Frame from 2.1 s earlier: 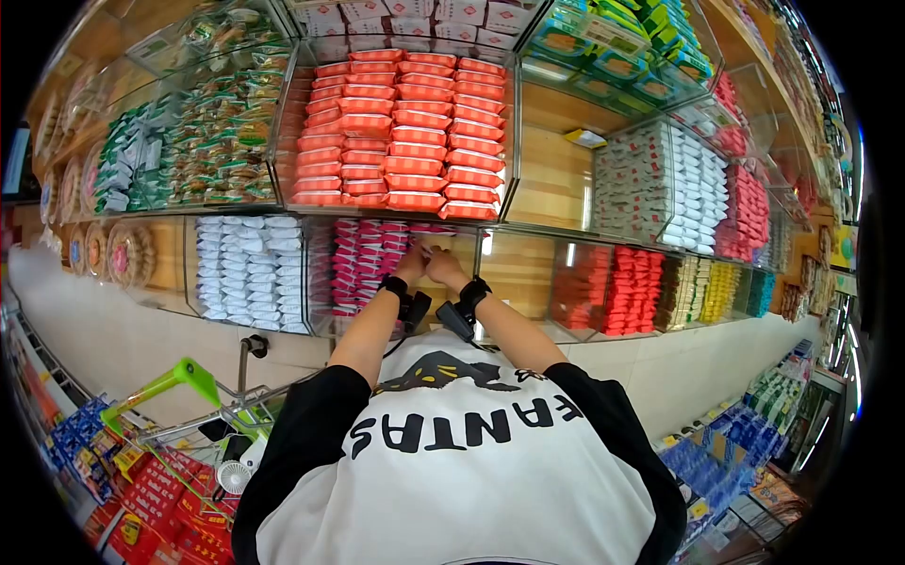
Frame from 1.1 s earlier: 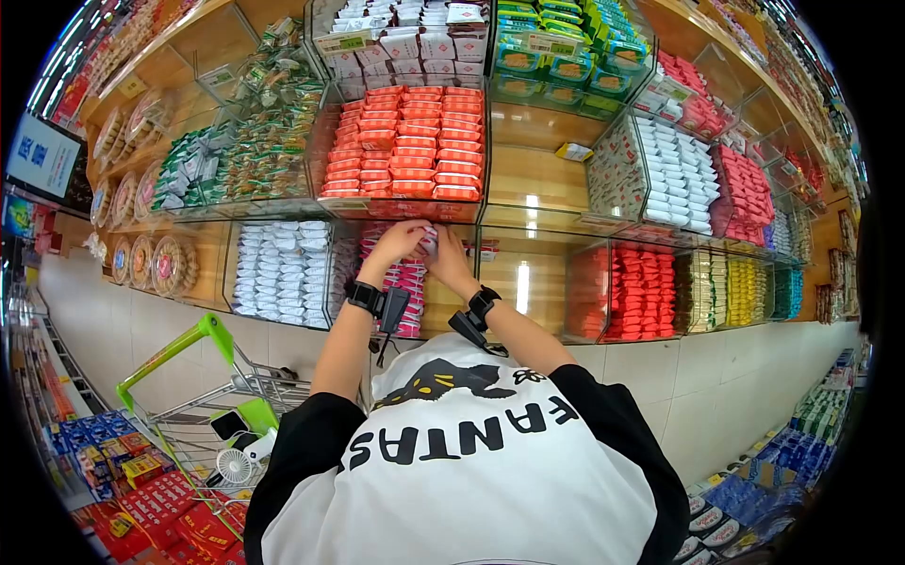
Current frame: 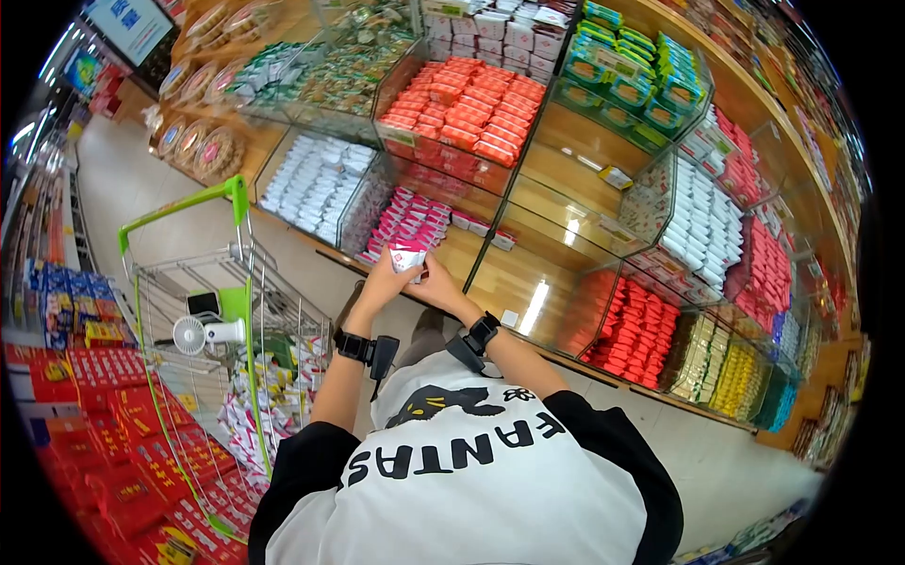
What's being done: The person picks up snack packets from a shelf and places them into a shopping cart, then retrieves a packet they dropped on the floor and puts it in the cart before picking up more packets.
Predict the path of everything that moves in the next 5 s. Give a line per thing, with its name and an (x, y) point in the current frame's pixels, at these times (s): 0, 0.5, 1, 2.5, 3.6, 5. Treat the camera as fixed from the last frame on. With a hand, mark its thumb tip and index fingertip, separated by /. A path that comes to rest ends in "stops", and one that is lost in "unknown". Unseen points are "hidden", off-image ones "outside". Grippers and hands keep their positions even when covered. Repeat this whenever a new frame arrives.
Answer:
pink and white snack packets: (409, 258) (374, 303) (300, 331) (207, 448) (245, 466) (254, 452)
left hand: (418, 265)/(404, 243) (371, 312)/(366, 299) (296, 343)/(287, 325) (208, 458)/(208, 447) (248, 474)/(249, 473) (252, 462)/(255, 464)
right hand: (402, 279)/(411, 254) (378, 321)/(372, 291) (309, 347)/(300, 317) (204, 445)/(200, 432) (240, 461)/(240, 450) (247, 447)/(246, 442)

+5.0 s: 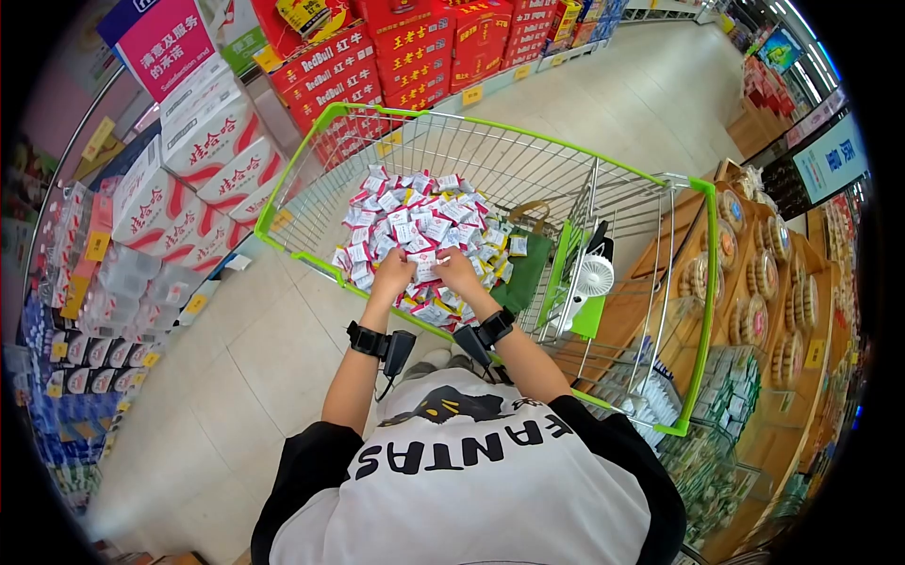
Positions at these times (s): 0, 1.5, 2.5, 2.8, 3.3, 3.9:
left hand: (412, 261)/(406, 256) (408, 257)/(416, 257) (522, 333)/(528, 342) (552, 414)/(553, 423) (546, 498)/(545, 503) (540, 547)/(537, 550)
right hand: (433, 262)/(437, 257) (445, 270)/(443, 263) (500, 358)/(500, 345) (536, 420)/(535, 409) (534, 503)/(533, 494) (527, 556)/(526, 549)

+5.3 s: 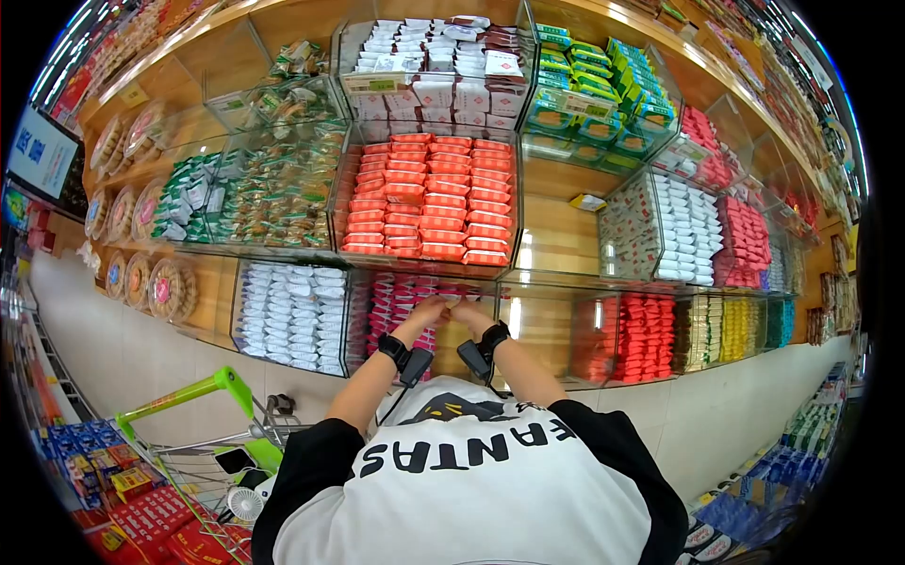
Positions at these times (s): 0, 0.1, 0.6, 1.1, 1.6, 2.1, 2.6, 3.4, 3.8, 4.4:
left hand: (446, 300)/(450, 300) (445, 299)/(450, 299) (448, 299)/(451, 297) (448, 303)/(452, 302) (453, 294)/(457, 301) (450, 294)/(458, 302) (450, 292)/(458, 301) (454, 299)/(457, 310) (444, 302)/(444, 302) (437, 325)/(439, 325)
right hand: (441, 306)/(458, 300) (438, 306)/(461, 293) (434, 310)/(467, 289) (436, 311)/(448, 306) (440, 310)/(445, 307) (445, 308)/(443, 305) (442, 308)/(448, 308) (448, 319)/(455, 315) (447, 310)/(451, 306) (444, 331)/(450, 314)

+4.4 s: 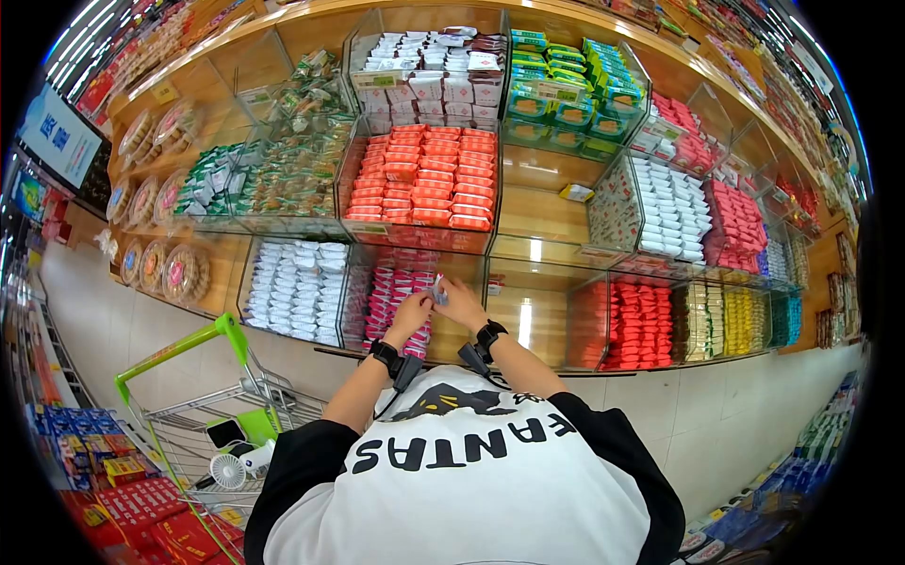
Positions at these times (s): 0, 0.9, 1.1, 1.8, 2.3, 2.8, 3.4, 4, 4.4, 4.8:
pink and white snack packets: (438, 291) (402, 342) (386, 361) (340, 416) (308, 469) (267, 507) (254, 558) outside outside outside
left hand: (429, 297)/(432, 299) (413, 357)/(408, 337) (395, 384)/(386, 368) (357, 442)/(311, 426) (327, 484)/(285, 470) (291, 522)/(240, 510) outside/(237, 557) outside outside outside
right hand: (435, 302)/(441, 286) (402, 353)/(403, 331) (391, 374)/(391, 354) (363, 424)/(327, 389) (332, 467)/(299, 445) (289, 509)/(256, 487) (260, 564)/(239, 550) outside outside outside

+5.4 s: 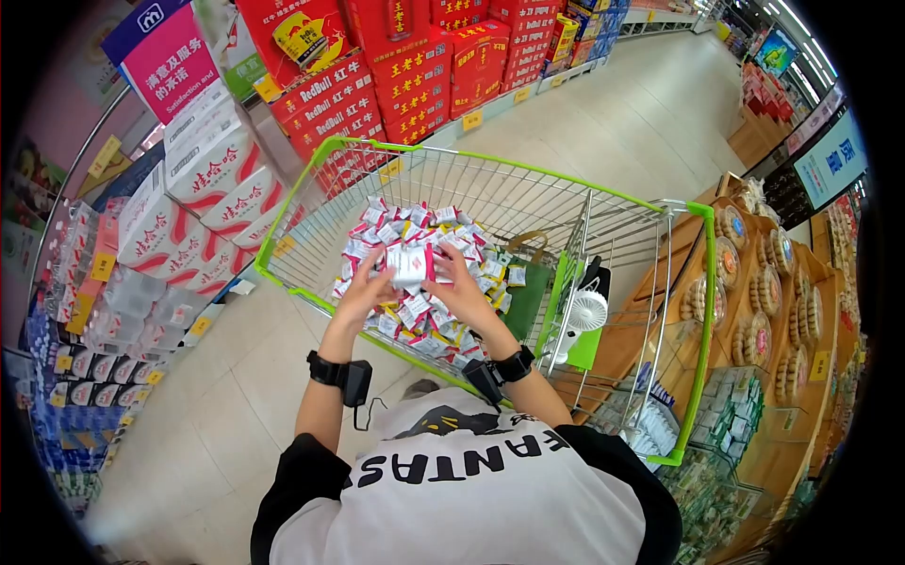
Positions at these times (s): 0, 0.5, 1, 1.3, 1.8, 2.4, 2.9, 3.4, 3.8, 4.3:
left hand: (392, 269)/(381, 247) (388, 281)/(398, 279) (406, 288)/(418, 285) (436, 291)/(447, 289) (485, 314)/(496, 316) (503, 347)/(514, 349) (513, 380)/(528, 380) (510, 481)/(542, 479) (493, 536)/(521, 531) outside
right hand: (425, 285)/(442, 250) (452, 277)/(461, 248) (440, 291)/(438, 274) (448, 305)/(450, 286) (486, 337)/(498, 313) (494, 369)/(513, 345) (504, 394)/(523, 371) (518, 484)/(544, 464) (496, 530)/(521, 515) outside/(523, 561)

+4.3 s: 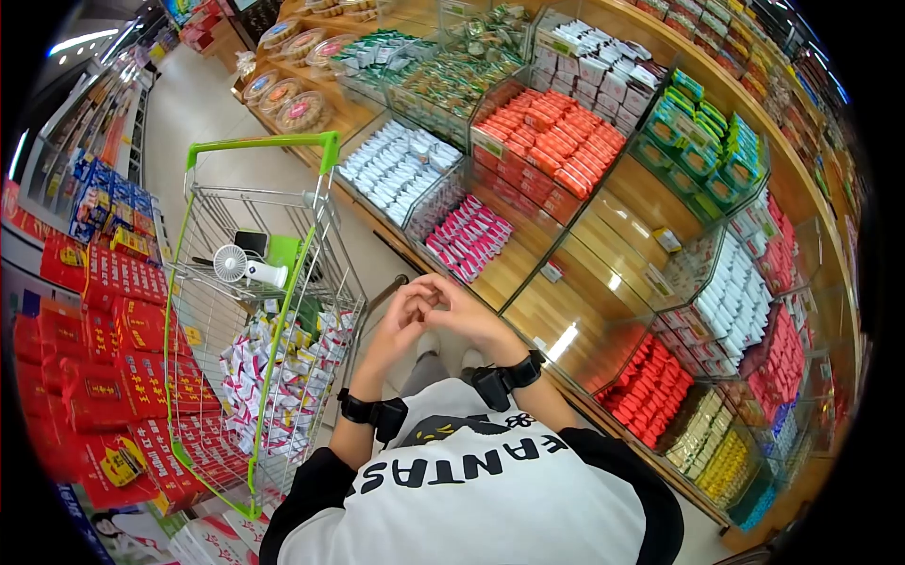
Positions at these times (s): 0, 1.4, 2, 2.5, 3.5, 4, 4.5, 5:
left hand: (426, 321)/(428, 290) (447, 240)/(456, 241) (446, 247)/(455, 243) stops
right hand: (428, 312)/(413, 286) (474, 265)/(472, 272) (459, 296)/(466, 300) (461, 286)/(468, 289) (461, 294)/(472, 292) (461, 294)/(470, 295) (463, 291)/(473, 289) (468, 285)/(471, 286)

